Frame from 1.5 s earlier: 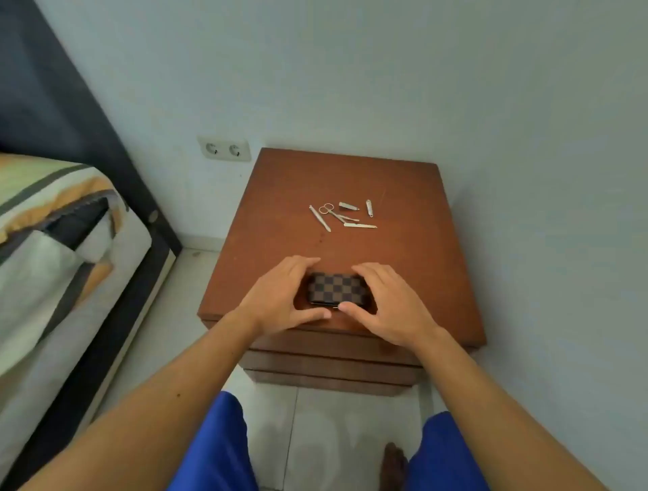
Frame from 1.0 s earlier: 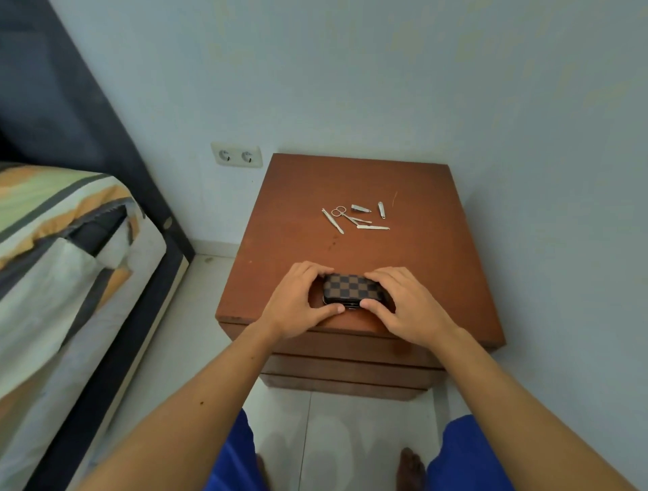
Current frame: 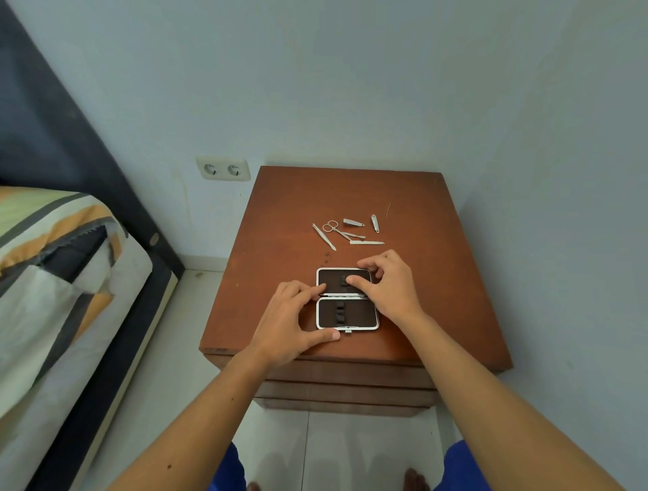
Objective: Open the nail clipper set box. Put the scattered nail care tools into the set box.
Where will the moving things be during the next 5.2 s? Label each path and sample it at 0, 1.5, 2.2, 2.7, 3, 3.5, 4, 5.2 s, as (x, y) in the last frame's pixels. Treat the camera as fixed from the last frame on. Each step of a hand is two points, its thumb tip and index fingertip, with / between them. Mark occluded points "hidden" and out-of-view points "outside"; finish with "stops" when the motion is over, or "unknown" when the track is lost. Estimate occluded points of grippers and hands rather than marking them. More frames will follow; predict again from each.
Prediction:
small silver nail clipper: (375, 223) (375, 223) (375, 223) (375, 223) (375, 223) (375, 222) (382, 228) (362, 299)
left hand: (339, 332)/(323, 283) (336, 325)/(340, 317) (336, 326)/(323, 267) (336, 328)/(324, 265) stops
right hand: (348, 277)/(357, 263) (327, 282)/(326, 273) (362, 340)/(374, 271) (371, 332)/(374, 267) (374, 294)/(378, 262) (379, 222)/(378, 210) (377, 227)/(384, 217) (360, 313)/(360, 286)

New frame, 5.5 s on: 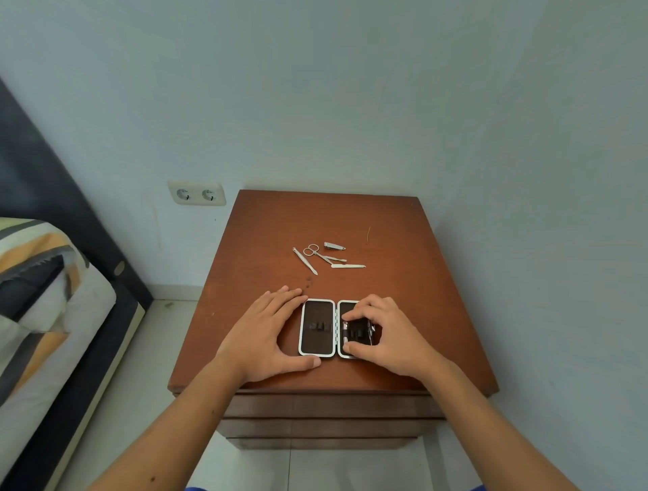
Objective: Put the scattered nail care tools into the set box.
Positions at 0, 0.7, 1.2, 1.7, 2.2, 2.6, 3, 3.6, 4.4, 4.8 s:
larger silver nail clipper: (334, 246) (330, 246) (335, 241) (358, 306) (358, 322) (361, 332) (361, 336) stops
small nail scissors: (317, 254) (317, 254) (317, 254) (317, 254) (317, 254) (317, 254) (317, 254) (317, 254) (319, 238) (342, 261)
right hand: (344, 347)/(344, 319) (334, 247)/(330, 244) (333, 246)/(332, 243) (359, 302)/(356, 293) (357, 314)/(353, 308) (358, 345)/(357, 317) (356, 351)/(357, 323) (342, 268)/(340, 268) (326, 243)/(325, 249) (345, 271)/(349, 244)

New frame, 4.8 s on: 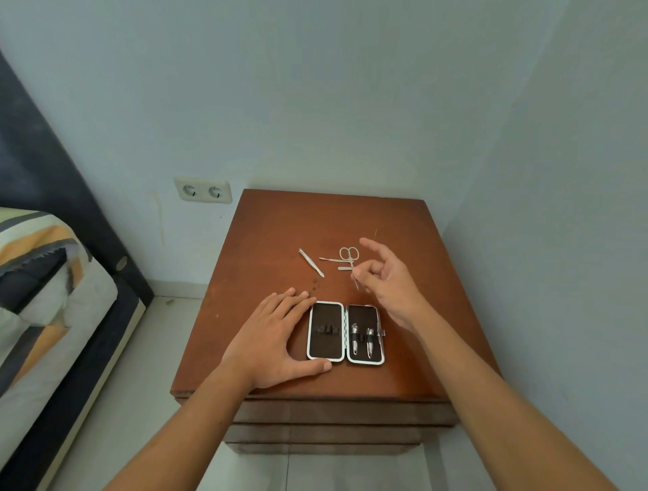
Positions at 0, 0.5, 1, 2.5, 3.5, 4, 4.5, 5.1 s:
small nail scissors: (351, 262) (367, 300) (362, 321) (364, 331) stops
silver tweezers: (312, 263) (312, 263) (312, 263) (312, 263) (335, 276) (329, 293) (331, 307) (330, 325)
right hand: (354, 273)/(358, 245) (368, 306)/(367, 288) (362, 319)/(359, 301) (325, 262)/(322, 263) (334, 277)/(326, 258) (326, 288)/(325, 270) (323, 302)/(326, 283) (322, 331)/(323, 296)

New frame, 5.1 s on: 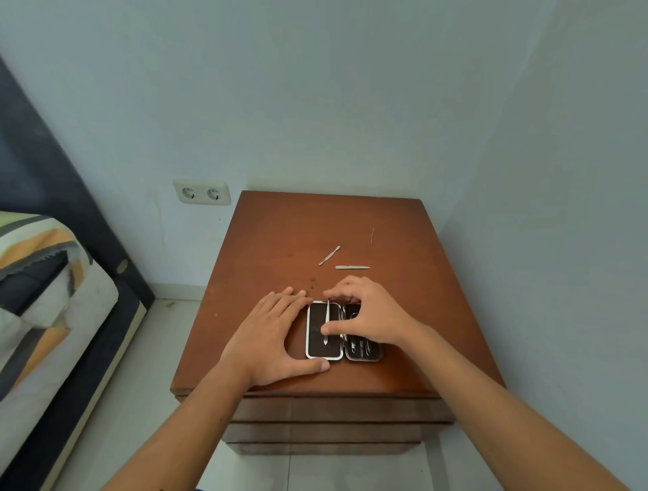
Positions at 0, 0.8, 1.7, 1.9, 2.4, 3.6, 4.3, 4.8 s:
double-ended cuticle pusher: (329, 255) (329, 255) (331, 255) (329, 255) (327, 285) (312, 320) (313, 330) (313, 331)
right hand: (320, 328)/(321, 295) (323, 344)/(320, 300) (322, 250)/(340, 247) (320, 256)/(334, 245) (323, 284)/(325, 266) (310, 336)/(311, 304) (311, 343)/(315, 321) (319, 325)/(322, 303)

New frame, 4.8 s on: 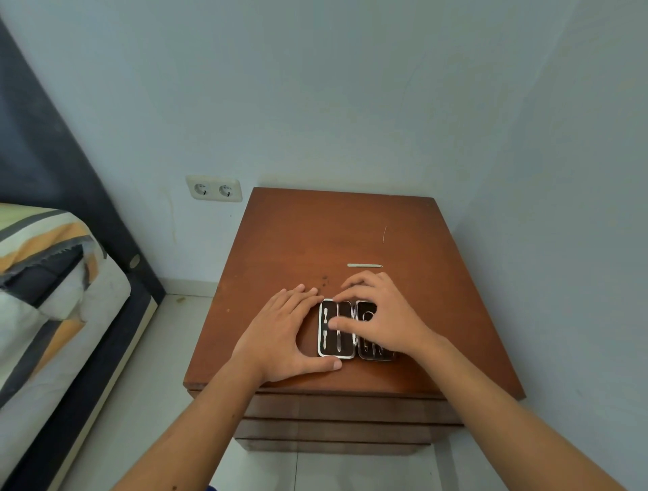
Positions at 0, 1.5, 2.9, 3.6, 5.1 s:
flat metal nail file: (364, 265) (349, 292) (347, 320) (348, 332) (347, 333)
thin metal ear pick: (385, 234) (385, 234) (385, 234) (385, 234) (365, 253)
right hand: (331, 322)/(334, 301) (354, 287)/(361, 284) (341, 337)/(344, 291) (344, 352)/(344, 318) (374, 260)/(361, 254)

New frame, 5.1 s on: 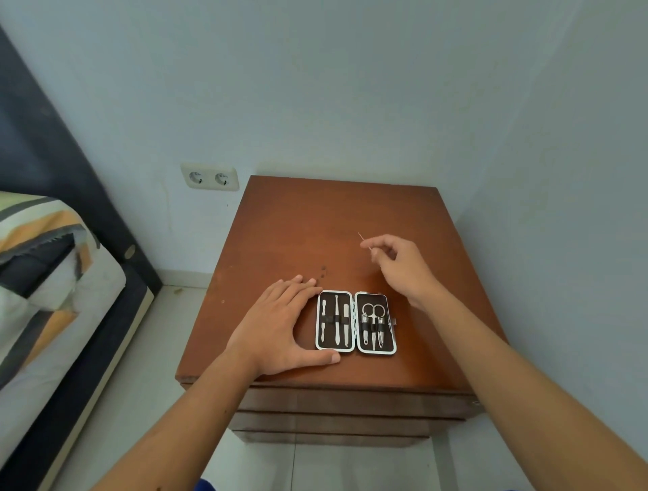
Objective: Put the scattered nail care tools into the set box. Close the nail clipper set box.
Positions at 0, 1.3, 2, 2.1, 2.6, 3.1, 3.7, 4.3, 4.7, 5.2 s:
checkered manicure set case: (355, 323) (355, 323) (355, 323) (355, 323) (355, 323) (355, 323) (355, 323) (354, 306) (354, 312) (352, 317)
thin metal ear pick: (366, 243) (330, 297) (330, 309) (330, 310) (330, 318) (330, 320) (330, 320) hidden hidden hidden
left hand: (341, 355)/(322, 283) (341, 354)/(322, 282) (341, 353)/(322, 283) (341, 354)/(322, 283) (340, 354)/(322, 283) (341, 355)/(322, 283) (336, 354)/(321, 282) (335, 349)/(323, 296) (336, 348)/(323, 296) (330, 330)/(322, 289)
right hand: (375, 251)/(362, 245) (331, 303)/(326, 279) (328, 323)/(328, 287) (328, 325)/(328, 291) (328, 335)/(328, 299) (341, 326)/(340, 288) (393, 326)/(385, 311) (377, 277)/(366, 270) (368, 323)/(362, 295) (367, 332)/(363, 300)

